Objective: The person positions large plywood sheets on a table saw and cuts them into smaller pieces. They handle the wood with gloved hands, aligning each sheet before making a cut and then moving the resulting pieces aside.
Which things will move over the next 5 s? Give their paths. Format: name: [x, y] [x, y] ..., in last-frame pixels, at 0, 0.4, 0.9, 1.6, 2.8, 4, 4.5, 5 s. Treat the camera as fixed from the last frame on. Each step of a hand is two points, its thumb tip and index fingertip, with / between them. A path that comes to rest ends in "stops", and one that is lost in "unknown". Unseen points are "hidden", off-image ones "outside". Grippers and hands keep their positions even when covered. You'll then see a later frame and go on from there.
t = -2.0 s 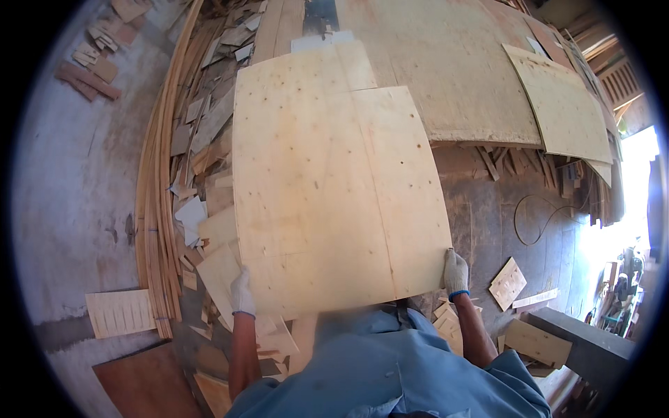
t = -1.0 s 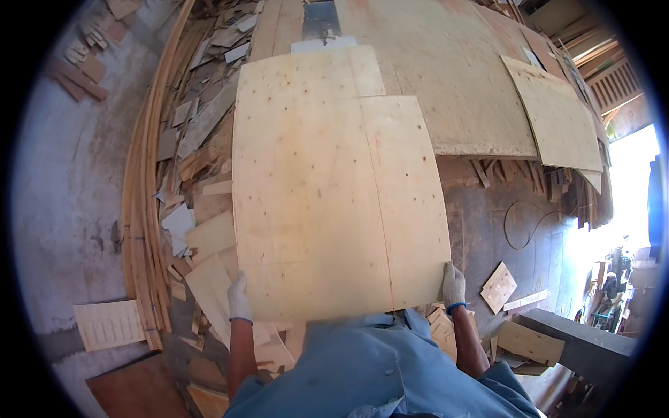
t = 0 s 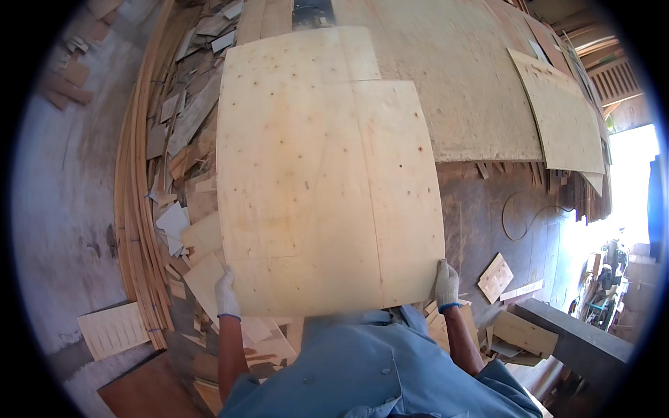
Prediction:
large notched plywood sheet: [327, 179] [324, 169] [321, 157] [329, 165] [326, 146] [325, 122] [324, 114] [322, 108]
left hand: [227, 267]/[239, 264] [222, 255]/[233, 252] [222, 240]/[231, 236] [233, 260]/[242, 255] [225, 230]/[236, 229] [223, 202]/[231, 200] [222, 187]/[234, 189] [221, 179]/[233, 180]
right hand: [443, 261]/[433, 269] [439, 250]/[430, 261] [442, 233]/[433, 242] [444, 250]/[440, 256] [444, 218]/[432, 230] [441, 188]/[432, 202] [438, 177]/[429, 191] [434, 170]/[427, 184]

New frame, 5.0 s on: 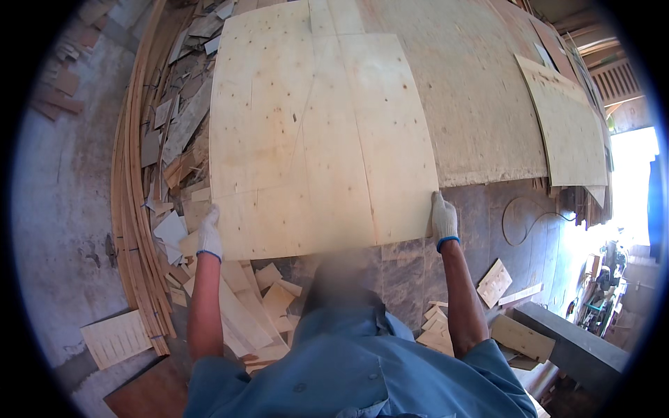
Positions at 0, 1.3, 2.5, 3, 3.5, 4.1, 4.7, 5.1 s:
large notched plywood sheet: [318, 127] [309, 122] [316, 132] [314, 125] [316, 119] [314, 105] [309, 101] [308, 96]
small rectangular plywood offcut: hidden [329, 4] [519, 286] hidden hidden hidden hidden hidden
left hand: [215, 204]/[228, 203] [216, 217]/[227, 215] [221, 210]/[226, 207] [217, 202]/[226, 202] [216, 195]/[228, 199] [215, 178]/[226, 181] [215, 176]/[227, 178] [214, 165]/[228, 169]
right hand: [437, 192]/[429, 205] [347, 27]/[361, 29] [456, 214]/[445, 220] [438, 190]/[434, 207] [437, 186]/[431, 202] [434, 168]/[433, 182] [434, 161]/[432, 177] [434, 154]/[434, 170]

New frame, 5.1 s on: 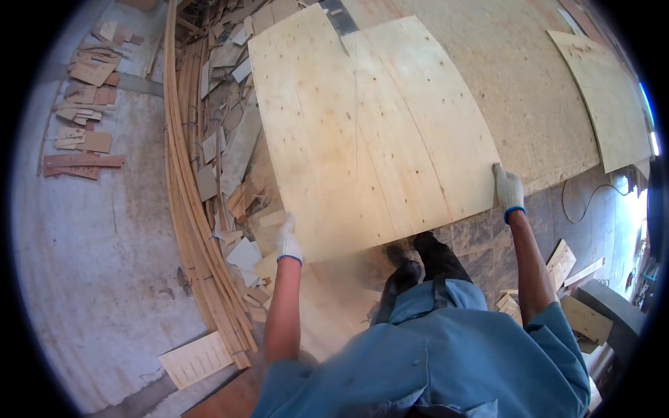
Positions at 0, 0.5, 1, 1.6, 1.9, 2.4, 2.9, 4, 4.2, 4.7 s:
large notched plywood sheet: [366, 127] [364, 125] [363, 121] [363, 118] [361, 118] [359, 123] [388, 196] [380, 214] [372, 198] [349, 178]
left hand: [287, 212]/[301, 210] [286, 202]/[298, 202] [284, 197]/[298, 198] [282, 192]/[293, 192] [279, 194]/[288, 192] [237, 207]/[245, 201] [258, 296]/[265, 304] [299, 309]/[309, 304] [287, 285]/[297, 281] [267, 265]/[273, 261]
right hand: [496, 165]/[497, 178] [493, 156]/[494, 169] [491, 149]/[493, 164] [489, 144]/[492, 156] [489, 140]/[491, 154] [496, 160]/[491, 169] [497, 249]/[487, 255] [500, 256]/[494, 267] [496, 244]/[489, 256] [475, 227]/[470, 239]

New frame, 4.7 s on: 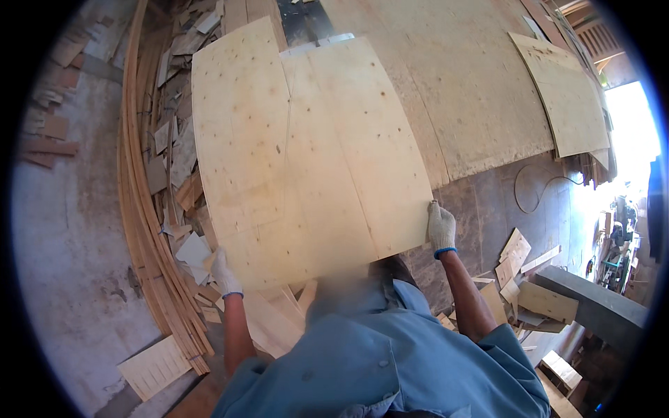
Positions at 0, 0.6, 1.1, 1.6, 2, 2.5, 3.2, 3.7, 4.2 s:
large notched plywood sheet: [305, 155] [303, 149] [303, 150] [300, 150] [302, 147] [300, 148] [327, 196] [326, 196] [356, 225]
left hand: [219, 250]/[224, 247] [216, 247]/[223, 245] [213, 245]/[215, 241] [197, 243]/[204, 238] [208, 240]/[211, 237] [210, 247]/[218, 244] [255, 300]/[264, 294] [254, 297]/[264, 291] [270, 307]/[282, 308]
right hand: [434, 201]/[428, 215] [429, 202]/[424, 216] [432, 195]/[424, 210] [435, 193]/[428, 208] [430, 191]/[424, 203] [435, 188]/[429, 200] [451, 246]/[448, 251] [445, 224]/[439, 230] [457, 279]/[445, 281]

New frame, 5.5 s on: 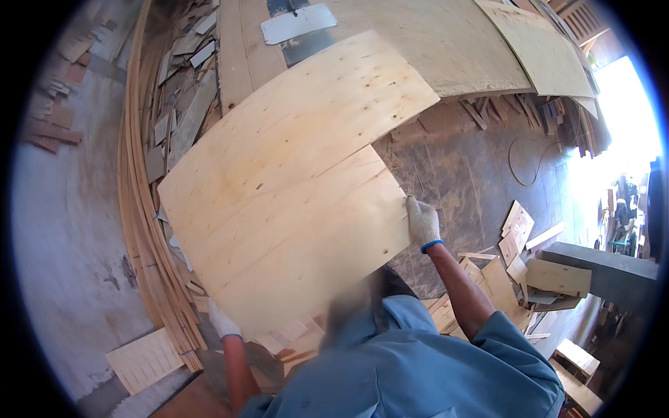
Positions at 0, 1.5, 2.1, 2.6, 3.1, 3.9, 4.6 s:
large notched plywood sheet: [291, 183] [248, 137] [234, 135] [230, 123] [227, 114] [229, 107] [229, 103]
left hand: [208, 299]/[218, 290] [201, 258]/[205, 251] [166, 262]/[173, 254] [151, 236]/[159, 231] [147, 222]/[155, 218] [145, 217]/[152, 214] [145, 213]/[152, 209]
right hand: [411, 200]/[407, 209] [338, 174]/[342, 176] [301, 185]/[301, 186] [278, 173]/[282, 180] [269, 160]/[273, 170] [261, 155]/[266, 163] [263, 144]/[267, 154]

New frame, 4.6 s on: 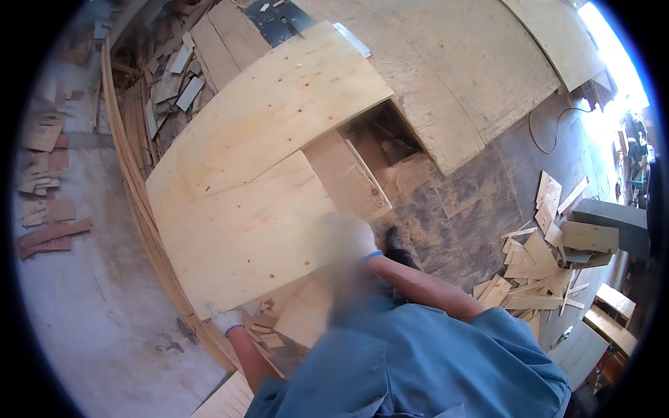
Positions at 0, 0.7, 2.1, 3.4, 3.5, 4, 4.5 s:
large notched plywood sheet: [258, 169] [263, 176] [246, 145] [236, 124] [235, 122] [228, 112] [228, 109]
left hand: [207, 304]/[210, 295] [217, 314]/[221, 304] [197, 288]/[202, 280] [187, 268]/[193, 260] [185, 265]/[192, 257] unknown
right hand: [328, 222]/[332, 225] [347, 226]/[350, 234] [320, 187]/[325, 194] [301, 154]/[307, 165] [301, 150]/[307, 163] [299, 145]/[302, 152] [293, 137]/[292, 137]

